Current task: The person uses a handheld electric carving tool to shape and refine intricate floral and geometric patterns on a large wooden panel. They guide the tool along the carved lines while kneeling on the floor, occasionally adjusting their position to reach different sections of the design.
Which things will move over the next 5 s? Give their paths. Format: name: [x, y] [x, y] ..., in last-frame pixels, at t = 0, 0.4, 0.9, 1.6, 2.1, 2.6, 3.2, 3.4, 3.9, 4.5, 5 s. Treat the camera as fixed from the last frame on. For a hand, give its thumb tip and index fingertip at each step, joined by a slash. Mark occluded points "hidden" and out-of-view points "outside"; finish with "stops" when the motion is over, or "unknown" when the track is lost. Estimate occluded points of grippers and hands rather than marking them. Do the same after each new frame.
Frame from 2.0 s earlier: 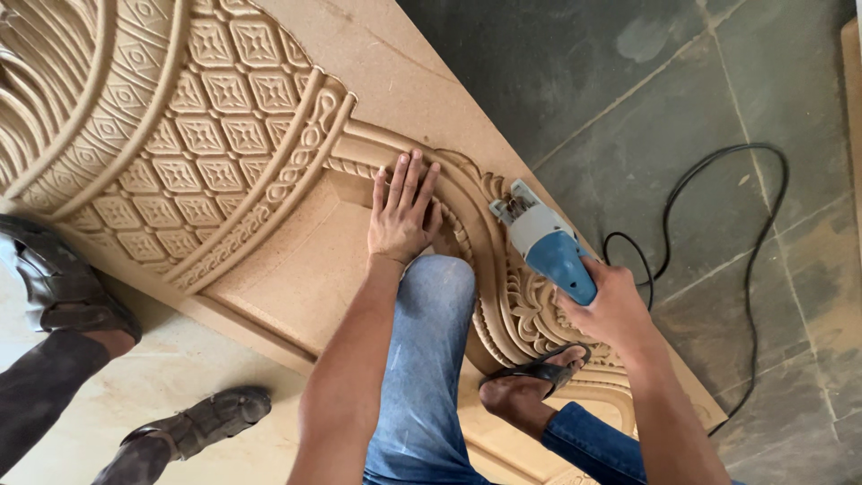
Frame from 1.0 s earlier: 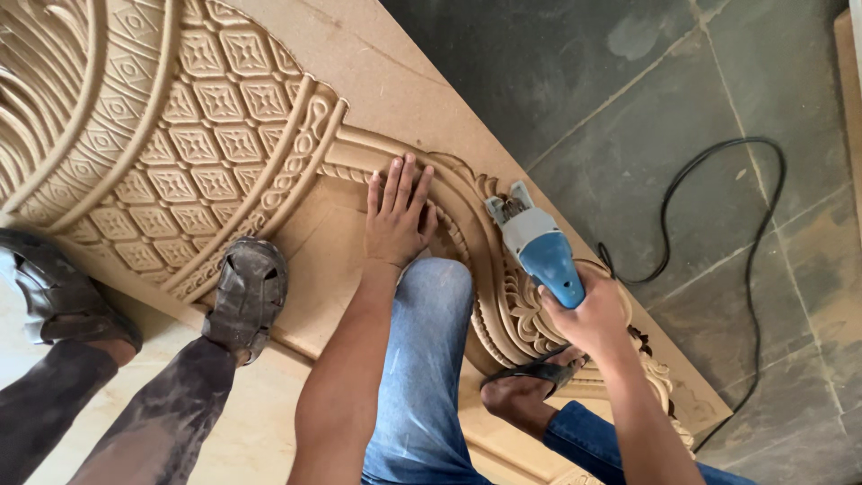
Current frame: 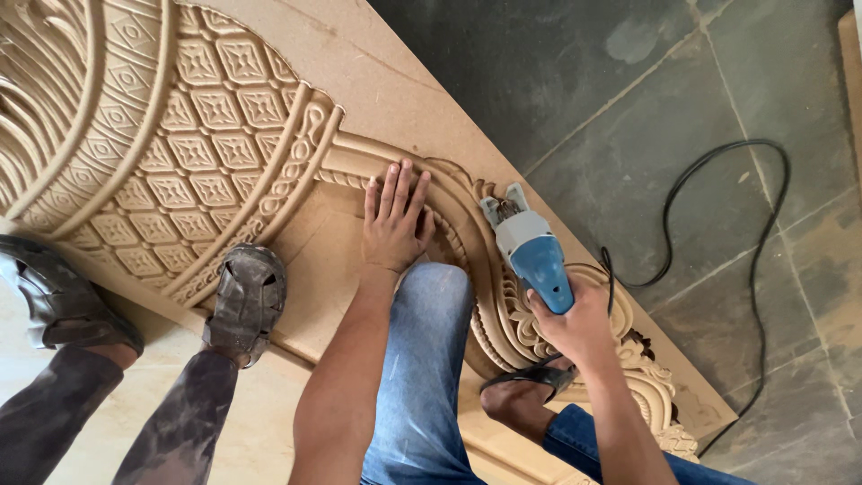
blue and silver corded jigsaw: [533, 251] [532, 250] [528, 250] [527, 244] [529, 242] [535, 234] [536, 231] [535, 227] [542, 217] [539, 213] [543, 209]
right hand: [531, 294]/[543, 288] [528, 295]/[539, 292] [526, 293]/[538, 295] [526, 288]/[535, 288] [536, 289]/[543, 280] [551, 279]/[556, 263] [558, 272]/[560, 253] [561, 265]/[562, 250] [566, 259]/[574, 248] [567, 247]/[573, 234] [573, 243]/[587, 232]

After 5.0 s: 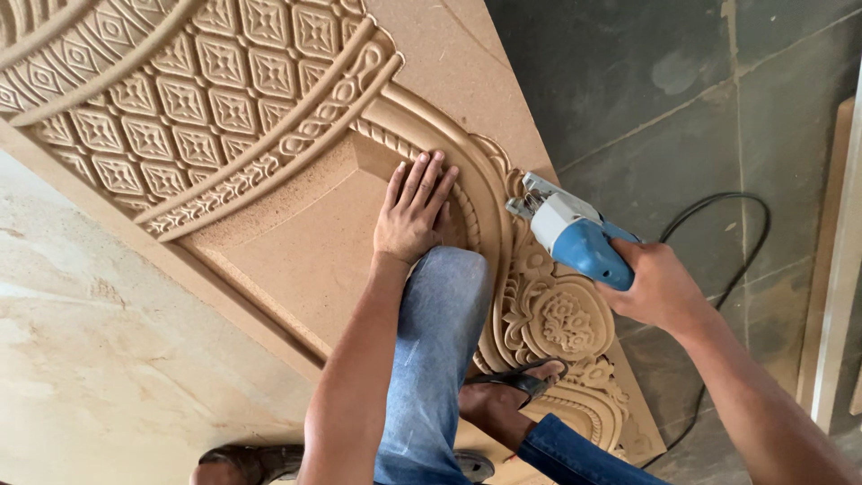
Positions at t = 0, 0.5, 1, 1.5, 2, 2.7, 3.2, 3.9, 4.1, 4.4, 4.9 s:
blue and silver corded jigsaw: [575, 234] [585, 234] [587, 232] [579, 232] [582, 232] [588, 227] [600, 218] [598, 214] [598, 214] [588, 221] [593, 215]
left hand: [445, 202]/[454, 165] [446, 202]/[455, 167] [445, 200]/[455, 167] [461, 210]/[452, 168] stops
right hand: [599, 276]/[614, 267] [606, 269]/[612, 250] [604, 259]/[614, 240] [603, 265]/[617, 256] [603, 263]/[621, 257] [607, 254]/[622, 243] [615, 245]/[620, 227] [617, 245]/[616, 221] [620, 247]/[616, 224] [618, 254]/[622, 230] [614, 244]/[615, 226]

